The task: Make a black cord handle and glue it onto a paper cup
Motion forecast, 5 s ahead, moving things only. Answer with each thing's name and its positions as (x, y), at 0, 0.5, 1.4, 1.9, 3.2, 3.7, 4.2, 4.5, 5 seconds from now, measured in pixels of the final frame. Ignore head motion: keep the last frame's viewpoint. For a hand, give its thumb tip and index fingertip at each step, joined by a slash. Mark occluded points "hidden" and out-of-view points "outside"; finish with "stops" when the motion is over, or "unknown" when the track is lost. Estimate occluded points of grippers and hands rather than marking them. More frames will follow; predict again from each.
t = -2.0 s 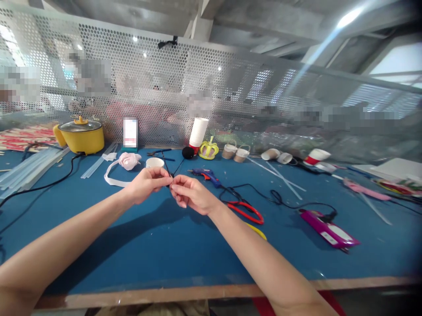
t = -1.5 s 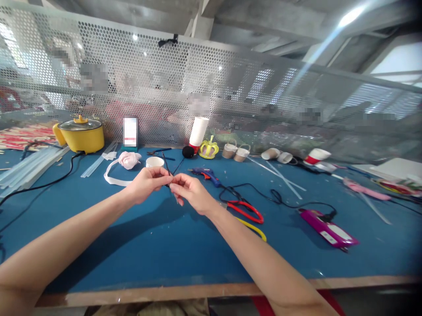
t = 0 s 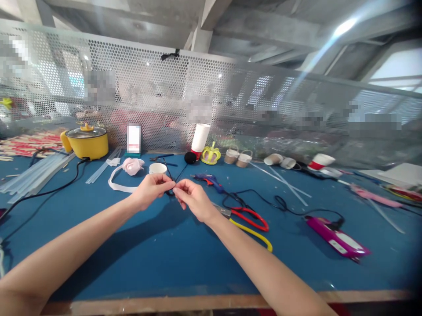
thin wire partly wrapped in black: (173, 183) (174, 182) (168, 176) (145, 159) (176, 181) (173, 176) (173, 179) stops
black cord: (175, 180) (176, 181) (169, 184) (165, 183) (167, 193) (164, 189) (166, 190) (165, 192) (163, 192)
left hand: (178, 183)/(170, 187) (177, 185)/(174, 186) (167, 171)/(162, 175) (147, 153)/(141, 163) (177, 181)/(172, 186) (174, 178)/(171, 179) stops
right hand: (172, 188)/(177, 191) (173, 186)/(177, 189) (173, 185)/(168, 185) (174, 186)/(164, 180) (176, 189)/(178, 192) (173, 180)/(174, 183) (173, 184)/(175, 187) (177, 188)/(177, 190) (174, 184)/(177, 186)

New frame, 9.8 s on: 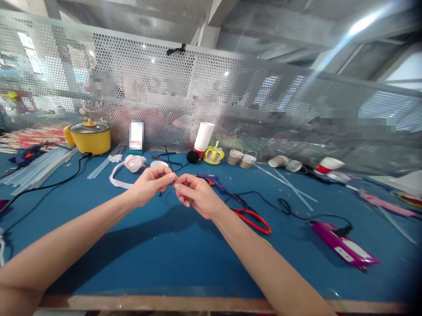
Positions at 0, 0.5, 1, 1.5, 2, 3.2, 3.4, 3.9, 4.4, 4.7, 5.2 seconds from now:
thin wire partly wrapped in black: (175, 177) (174, 177) (176, 177) (175, 177) (181, 197) (180, 192) stops
black cord: (164, 191) (164, 191) (164, 191) (164, 192) (172, 179) stops
left hand: (176, 175)/(171, 182) (177, 174)/(170, 181) (178, 176)/(173, 179) (178, 175)/(172, 180) (184, 201)/(178, 203) (184, 196)/(179, 197) (184, 198)/(180, 200) (181, 197)/(179, 199) (184, 196)/(180, 199) (183, 197)/(179, 199) (181, 200)/(177, 199)

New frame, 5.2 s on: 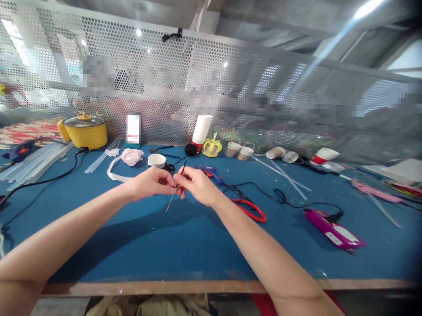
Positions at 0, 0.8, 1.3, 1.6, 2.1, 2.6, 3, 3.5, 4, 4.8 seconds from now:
thin wire partly wrapped in black: (177, 184) (177, 185) (177, 184) (177, 183) (177, 183) (177, 183) (178, 180) (174, 174) (175, 176) (175, 179)
left hand: (178, 191)/(175, 190) (180, 191)/(177, 194) (177, 189)/(174, 191) (177, 188)/(174, 190) (178, 187)/(173, 189) (179, 187)/(173, 188) (179, 186)/(174, 186) (176, 179)/(170, 180) (175, 178)/(170, 182) (177, 185)/(172, 187)

